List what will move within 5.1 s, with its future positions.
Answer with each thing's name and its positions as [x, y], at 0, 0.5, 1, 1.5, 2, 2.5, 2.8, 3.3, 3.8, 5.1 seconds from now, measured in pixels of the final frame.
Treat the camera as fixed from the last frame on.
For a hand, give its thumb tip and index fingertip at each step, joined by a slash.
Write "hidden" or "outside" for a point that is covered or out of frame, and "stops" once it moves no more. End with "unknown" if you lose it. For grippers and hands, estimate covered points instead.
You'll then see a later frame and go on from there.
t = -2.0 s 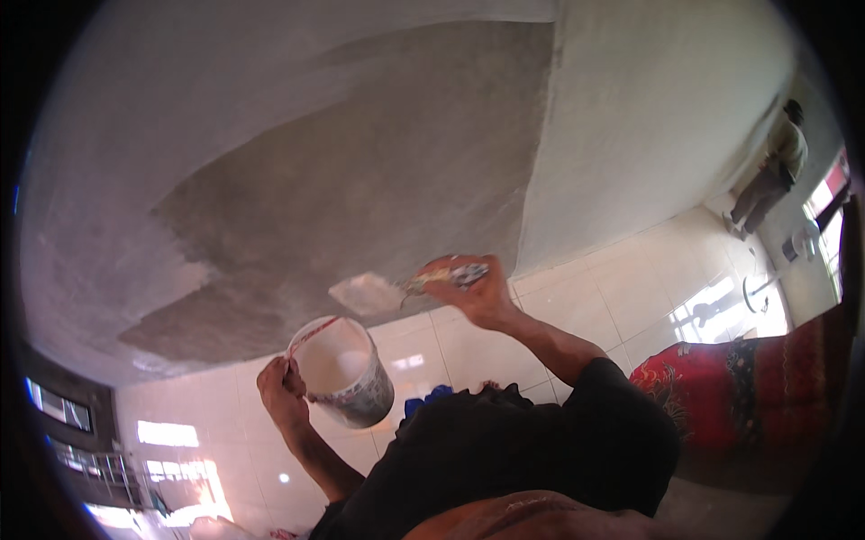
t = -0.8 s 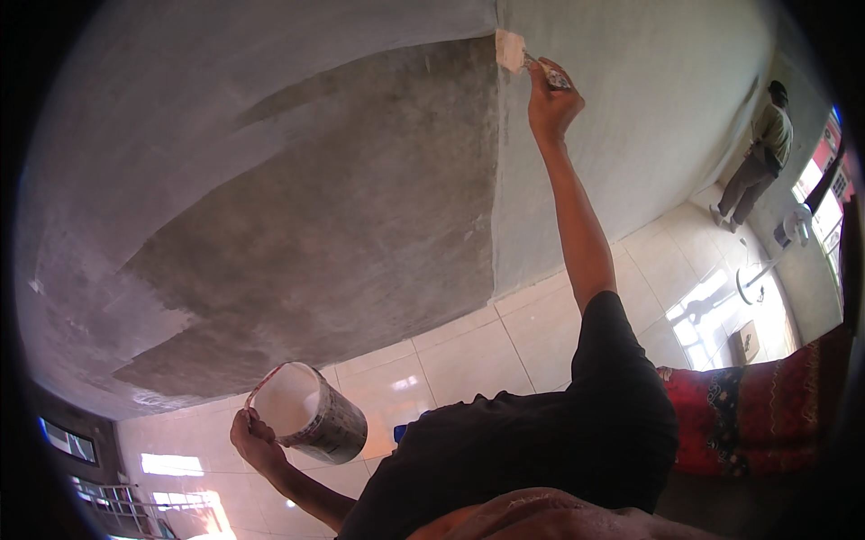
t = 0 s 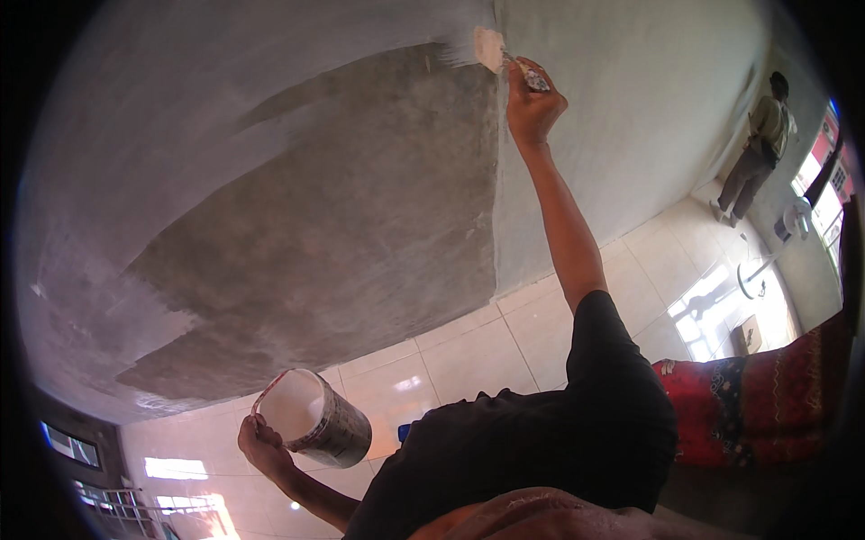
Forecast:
paint-stained paintbrush: [508, 58] [484, 57] [331, 100] [500, 51] [292, 121] [502, 63] [351, 86] [471, 72] [451, 60] [315, 405]
left hand: [246, 418]/[258, 425] [250, 422]/[263, 430] [251, 424]/[264, 432] [250, 425]/[264, 432] [254, 416]/[266, 425] [257, 427]/[270, 433] [256, 422]/[268, 430] [248, 421]/[262, 431] [251, 417]/[265, 426] [275, 406]/[287, 415]
right hand: [512, 65]/[517, 63] [481, 63]/[490, 59] [338, 103]/[343, 96] [500, 54]/[507, 53] [299, 125]/[305, 115] [493, 62]/[501, 62] [345, 101]/[351, 92] [471, 75]/[478, 70] [441, 67]/[450, 61] [328, 400]/[318, 391]

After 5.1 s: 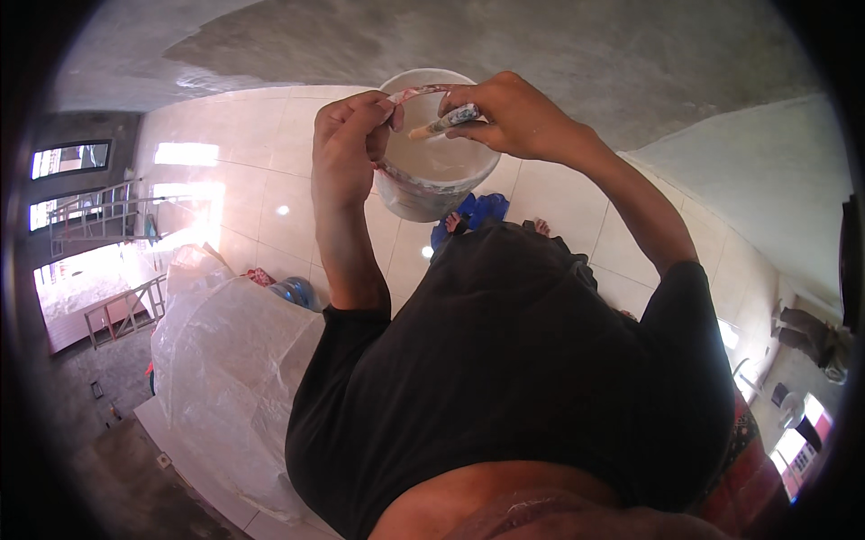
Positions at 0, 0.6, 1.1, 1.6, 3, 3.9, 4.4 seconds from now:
paint-stained paintbrush: [435, 127] [457, 126] [467, 117] [481, 116] [482, 116] [485, 101] [667, 114]
white paint bucket with red handle: [434, 146] [451, 152] [447, 151] [441, 150] [460, 144] [463, 135] [463, 136]
left hand: [382, 100]/[393, 124] [417, 99]/[429, 126] [424, 108]/[435, 132] [425, 90]/[438, 113] [392, 108]/[408, 130] [380, 104]/[396, 126] [369, 84]/[381, 99]
right hand: [460, 132]/[453, 112] [467, 137]/[470, 127] [479, 139]/[476, 116] [489, 113]/[490, 111] [496, 140]/[490, 108] [495, 126]/[498, 106] [687, 144]/[686, 127]

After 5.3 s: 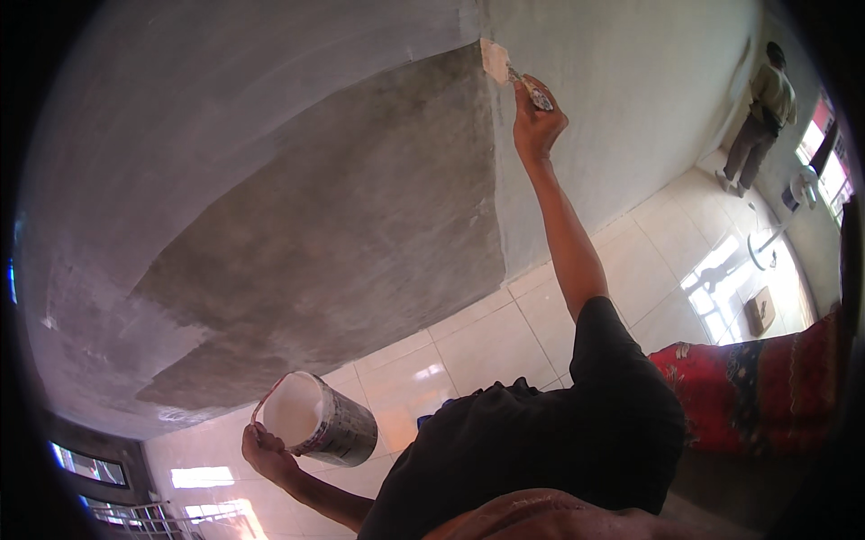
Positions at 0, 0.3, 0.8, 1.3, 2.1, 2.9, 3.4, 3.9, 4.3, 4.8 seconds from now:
paint-stained paintbrush: [514, 76] [506, 77] [432, 95] [495, 69] [336, 130] [327, 122] [395, 102] [283, 151] [255, 242] [305, 370]
left hand: [245, 427]/[259, 435] [246, 429]/[260, 437] [245, 424]/[257, 434] [246, 423]/[259, 432] [249, 430]/[262, 439] [257, 429]/[269, 435] [258, 429]/[270, 436] [259, 423]/[272, 431] [261, 419]/[274, 433] [259, 406]/[273, 415]
right hand: [518, 85]/[525, 80] [512, 84]/[518, 80] [438, 103]/[446, 96] [497, 76]/[504, 72] [341, 136]/[346, 129] [323, 135]/[333, 124] [399, 102]/[408, 98] [283, 166]/[286, 157] [261, 245]/[265, 236] [316, 365]/[311, 357]

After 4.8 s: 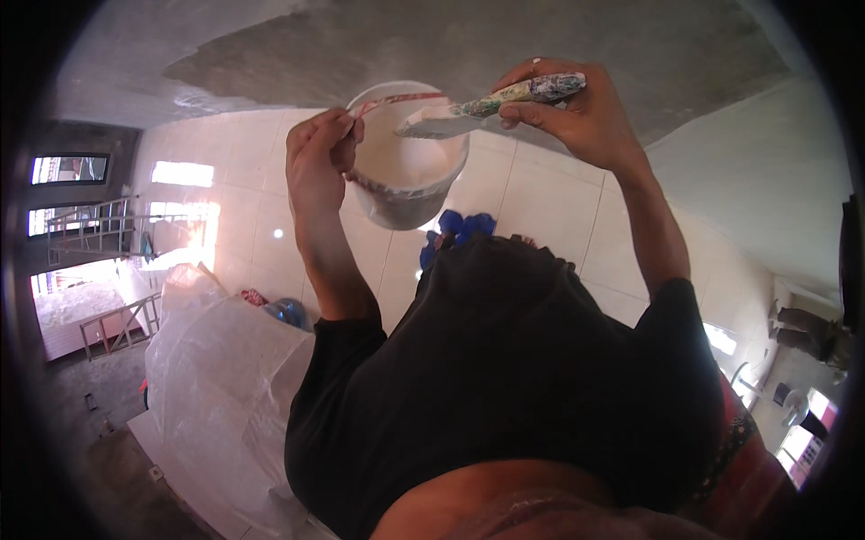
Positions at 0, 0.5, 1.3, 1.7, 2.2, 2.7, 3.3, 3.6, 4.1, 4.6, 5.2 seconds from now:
paint-stained paintbrush: [476, 108] [436, 149] [449, 136] [469, 130] [454, 127] [487, 148] [463, 126] [464, 143] [483, 139] [739, 134] [792, 127]
white paint bucket with red handle: [407, 155] [424, 156] [439, 160] [446, 158] [439, 156] [438, 156] [433, 158] [433, 161] [436, 156] [431, 157] [419, 164]
left hand: [340, 116]/[351, 139] [389, 110]/[399, 134] [409, 112]/[417, 135] [403, 111]/[411, 132] [380, 117]/[392, 137] [376, 114]/[389, 133] [377, 116]/[389, 137] [373, 114]/[388, 135] [367, 109]/[380, 131] [352, 113]/[361, 127] [317, 124]/[334, 132]
right hand: [504, 114]/[499, 100] [455, 158]/[450, 145] [470, 155]/[467, 138] [482, 145]/[488, 133] [471, 150]/[464, 122] [500, 165]/[498, 146] [469, 145]/[467, 124] [476, 163]/[479, 142] [475, 147]/[481, 129] [735, 152]/[742, 148] [789, 136]/[792, 137]

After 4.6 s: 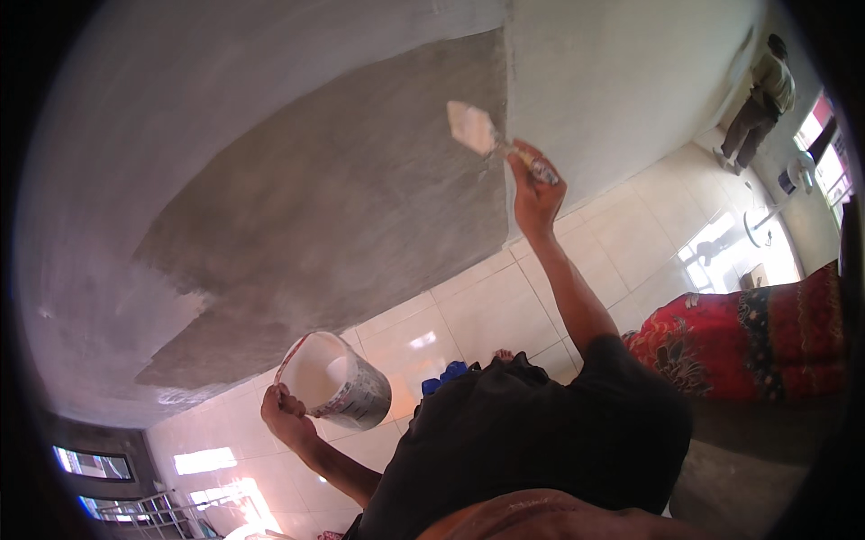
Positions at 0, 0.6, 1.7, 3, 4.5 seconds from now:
paint-stained paintbrush: [500, 144] [540, 61] [526, 57] [495, 61] [437, 69]
left hand: [269, 388]/[280, 393] [256, 406]/[268, 405] [257, 405]/[271, 403] [268, 407]/[282, 407] [275, 404]/[289, 409]
right hand: [511, 161]/[514, 149] [545, 72]/[549, 67] [528, 65]/[533, 59] [492, 67]/[497, 63] [431, 80]/[440, 70]

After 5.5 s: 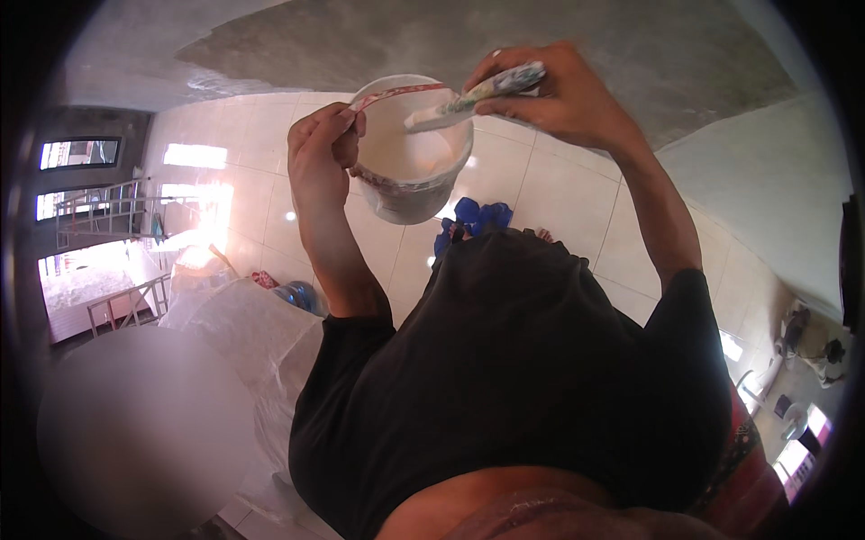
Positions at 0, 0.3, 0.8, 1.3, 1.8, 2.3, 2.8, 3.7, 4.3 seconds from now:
paint-stained paintbrush: [466, 101] [445, 145] [464, 153] [476, 132] [452, 120] [492, 126] [478, 125] [489, 118] [493, 124]
white paint bucket with red handle: [411, 150] [427, 153] [455, 154] [450, 150] [448, 156] [455, 156] [457, 153] stops
left hand: [342, 112]/[356, 131] [375, 108]/[385, 133] [412, 109]/[424, 135] [404, 116]/[412, 138] [393, 110]/[403, 133] [391, 110]/[399, 134] [399, 110]/[409, 137] [411, 105]/[418, 128] [410, 108]/[420, 132]
right hand: [485, 112]/[476, 88] [463, 153]/[451, 139] [481, 160]/[465, 148] [482, 153]/[471, 128] [467, 134]/[467, 118] [498, 135]/[499, 119] [486, 143]/[483, 119] [493, 131]/[494, 112] [505, 125]/[509, 118]

